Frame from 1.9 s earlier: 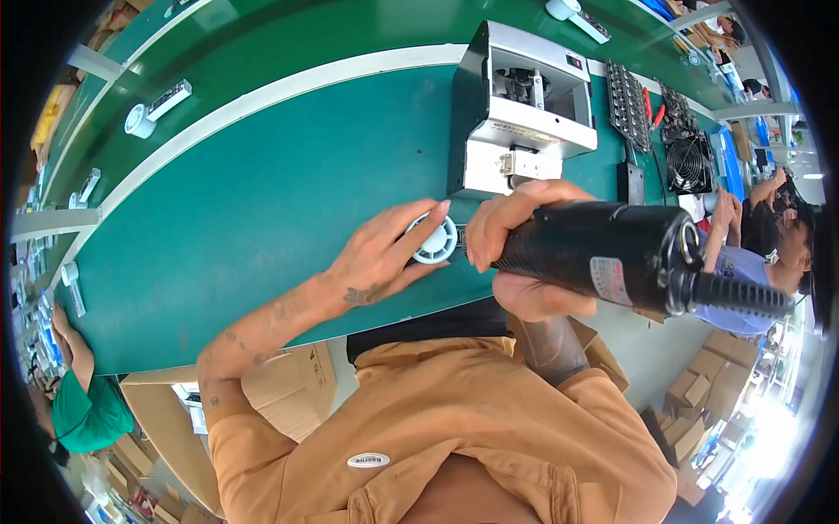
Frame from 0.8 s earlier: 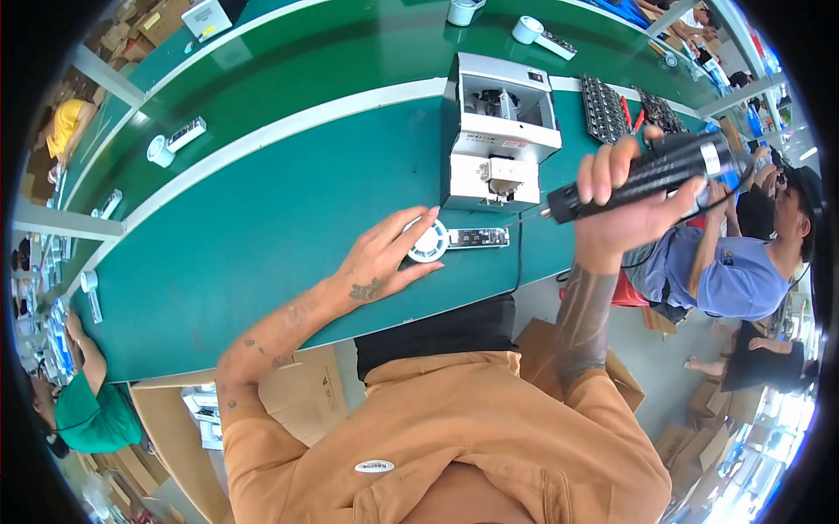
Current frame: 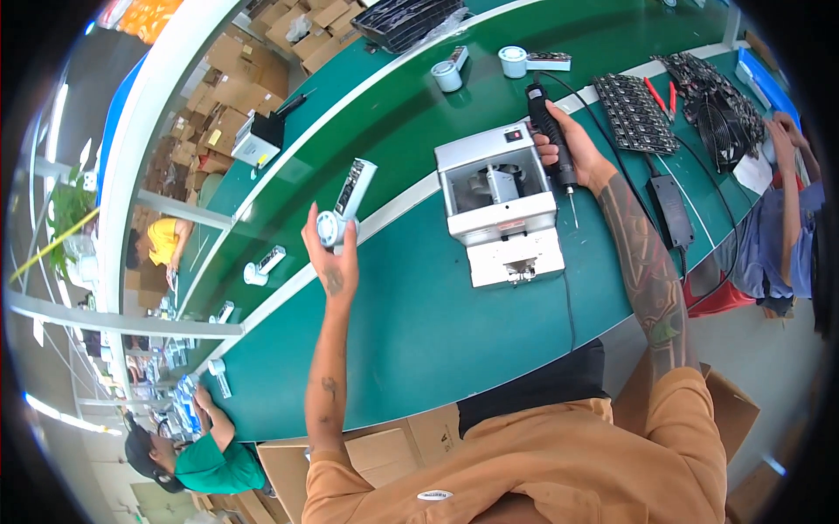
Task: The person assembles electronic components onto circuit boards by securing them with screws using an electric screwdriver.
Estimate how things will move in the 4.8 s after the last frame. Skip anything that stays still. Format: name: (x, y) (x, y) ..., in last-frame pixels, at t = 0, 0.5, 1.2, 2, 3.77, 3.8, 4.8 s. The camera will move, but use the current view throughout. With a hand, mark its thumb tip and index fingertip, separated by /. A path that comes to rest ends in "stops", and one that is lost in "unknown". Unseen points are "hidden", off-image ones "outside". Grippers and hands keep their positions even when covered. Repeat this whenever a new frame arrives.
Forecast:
black electric screwdriver: (551, 138) (544, 140) (517, 141) (528, 181) (583, 181) (556, 182) (619, 245)
light blue handheld fan with circuit board: (450, 71) (450, 71) (396, 78) (485, 338) (507, 316) (508, 316) (512, 305)
left hand: (350, 224)/(314, 206) (397, 128)/(372, 112) (380, 81)/(377, 79) (475, 358)/(479, 349) (496, 336)/(500, 323) (497, 335)/(501, 322) (500, 324)/(505, 309)
right hand: (549, 102)/(529, 126) (546, 103)/(525, 128) (521, 105)/(496, 129) (528, 212)/(485, 165) (620, 232)/(541, 144) (581, 224)/(528, 143) (625, 285)/(573, 214)

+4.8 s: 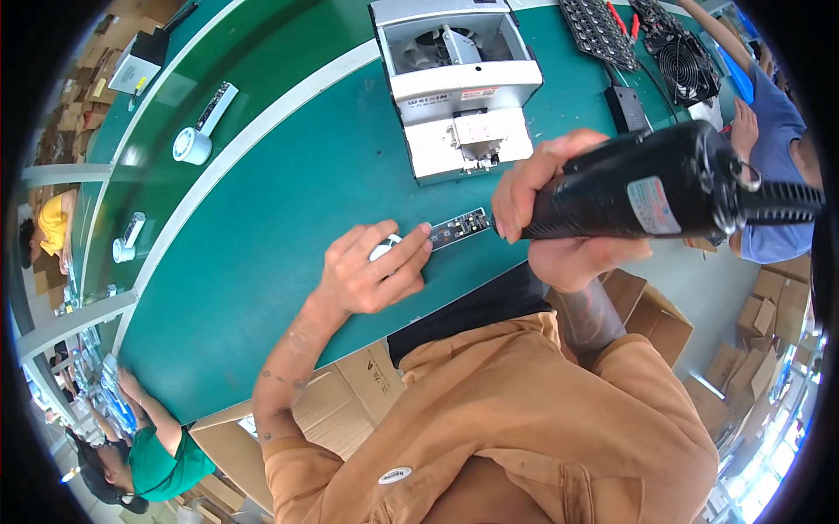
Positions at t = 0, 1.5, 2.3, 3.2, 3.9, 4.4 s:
black electric screwdriver: (623, 190) (526, 69) (645, 57) (568, 80) (559, 118) (572, 103)
light blue handheld fan with circuit board: (429, 238) (446, 215) (464, 200) (453, 198) (455, 193) (457, 185)
left hand: (413, 262)/(420, 245) (447, 241)/(431, 183) (450, 229)/(443, 170) (457, 221)/(448, 158) (459, 215)/(454, 153) (458, 203)/(452, 153)
right hand: (641, 260)/(538, 127) (588, 123)/(445, 58) (713, 108)/outside (631, 124)/(479, 63) (602, 169)/(478, 98) (604, 123)/(495, 88)

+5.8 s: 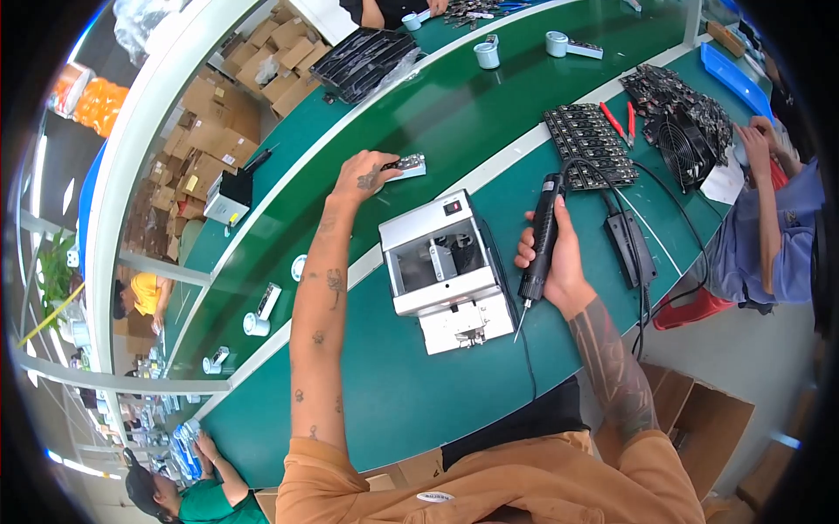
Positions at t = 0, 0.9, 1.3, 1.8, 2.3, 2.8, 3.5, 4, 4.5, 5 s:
black electric screwdriver: (541, 241) (541, 240) (561, 230) (431, 286) (501, 342) (522, 350) (543, 330) (523, 325) (496, 249) (545, 283)
light blue handheld fan with circuit board: (393, 168) (381, 174) (358, 332) (455, 384) (459, 378) (466, 373) (469, 369) (472, 365) (479, 351) (481, 346)
left hand: (399, 175)/(395, 160) (382, 187)/(375, 172) (359, 338)/(346, 320) (462, 391)/(459, 375) (463, 388)/(462, 370) (467, 385)/(466, 367) (469, 382)/(467, 364) (474, 377)/(472, 358) (478, 365)/(476, 348) (480, 360)/(476, 346)
right hand: (563, 198)/(531, 217) (563, 198)/(530, 213) (593, 188)/(542, 208) (415, 355)/(412, 264) (508, 403)/(466, 292) (549, 399)/(489, 298) (598, 367)/(507, 287) (563, 369)/(498, 297) (499, 297)/(473, 200) (598, 306)/(511, 235)

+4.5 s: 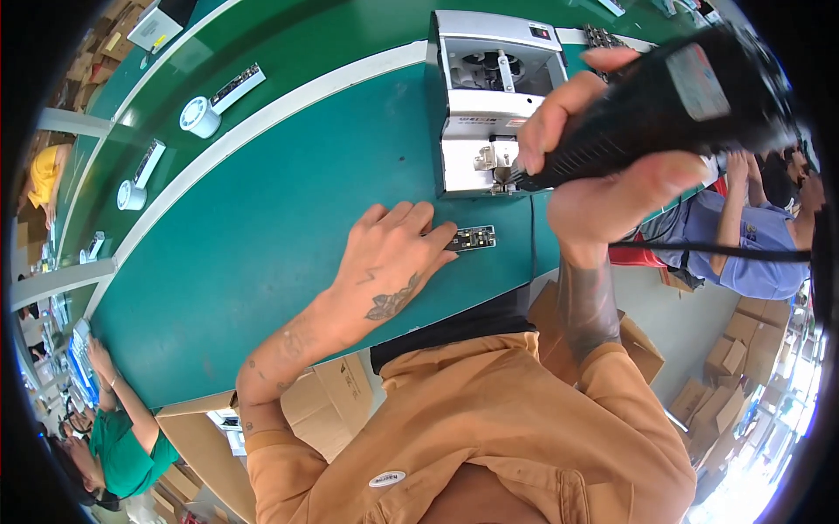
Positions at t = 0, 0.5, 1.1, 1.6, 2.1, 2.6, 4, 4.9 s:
black electric screwdriver: (649, 115) (635, 182) (625, 179) (621, 224) (614, 223) (597, 66) (608, 33) (584, 89)
light blue handheld fan with circuit board: (452, 240) (455, 233) (459, 226) (455, 223) (451, 214) (445, 203) (446, 184) (455, 183)
left hand: (445, 258)/(445, 234) (446, 251)/(445, 232) (449, 244)/(445, 227) (446, 240)/(444, 221) (448, 230)/(448, 206) (445, 228)/(442, 184) (419, 221)/(414, 170) (433, 218)/(426, 173)
right hand: (718, 188)/(578, 43) (704, 239)/(591, 107) (687, 226)/(587, 113) (658, 299)/(598, 167) (643, 304)/(591, 174) (642, 105)/(546, 23) (673, 64)/(587, 1) (649, 123)/(511, 48)

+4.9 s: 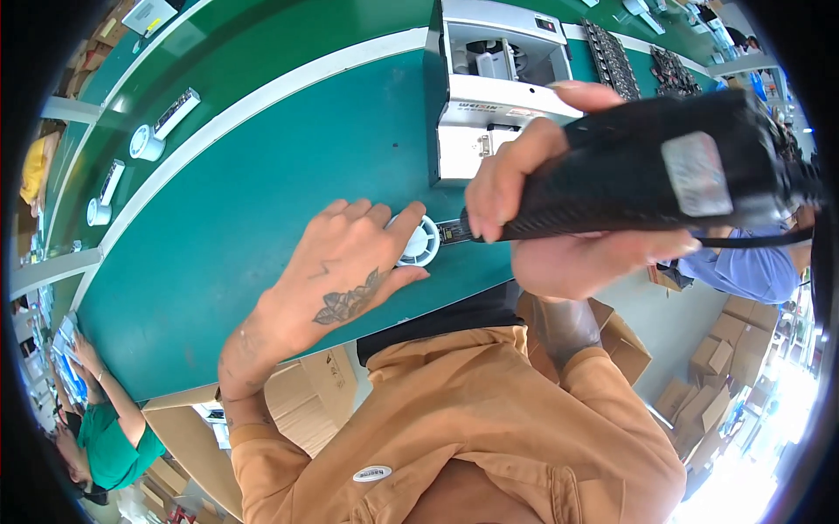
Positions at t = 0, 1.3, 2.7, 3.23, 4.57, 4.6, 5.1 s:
black electric screwdriver: (623, 173) (695, 210) (648, 214) (667, 364) (597, 84) (587, 85) (567, 82)
light blue handheld fan with circuit board: (440, 234) (463, 227) (474, 225) (488, 218) (353, 10) stops
left hand: (412, 273)/(407, 221) (428, 266)/(424, 209) (453, 260)/(452, 202) (456, 254)/(458, 199) outside outside outside
right hand: (704, 256)/(524, 83) (759, 292)/(718, 123) (683, 289)/(552, 139) (689, 466)/(740, 422) (610, 51)/(577, 53) (599, 53)/(568, 58) (575, 55)/(546, 59)

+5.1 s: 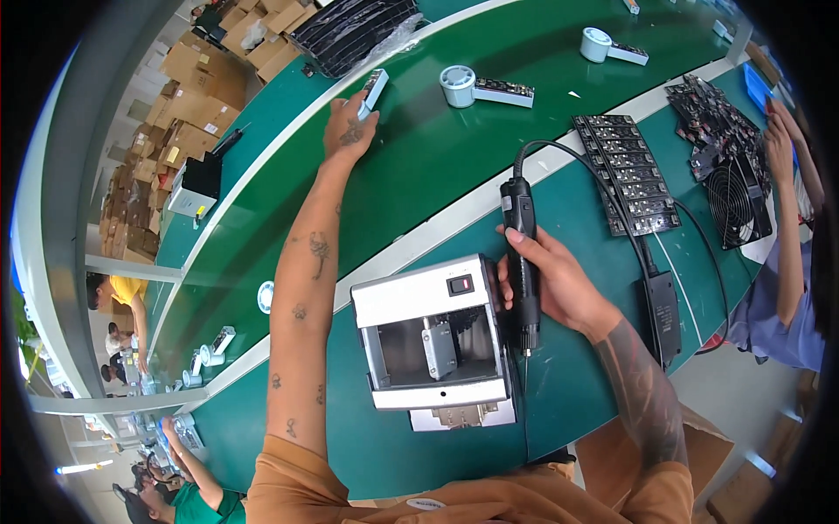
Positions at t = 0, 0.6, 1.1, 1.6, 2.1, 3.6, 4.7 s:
black electric screwdriver: (522, 265) (584, 241) (555, 515) (533, 498) (578, 447) (566, 440) (628, 392)
light blue handheld fan with circuit board: (370, 97) (312, 429) (450, 431) (458, 427) (465, 423) (478, 407) (485, 386)
left hand: (377, 114)/(364, 92) (334, 418)/(324, 418) (437, 434)/(455, 428) (444, 439)/(461, 430) (449, 437)/(467, 424) (462, 422)/(481, 411) (468, 410)/(488, 392)
right hand: (516, 230)/(500, 235) (607, 195)/(554, 208) outside/(528, 385) outside/(520, 399) (614, 518)/(570, 351) outside/(546, 303) (679, 442)/(622, 326)

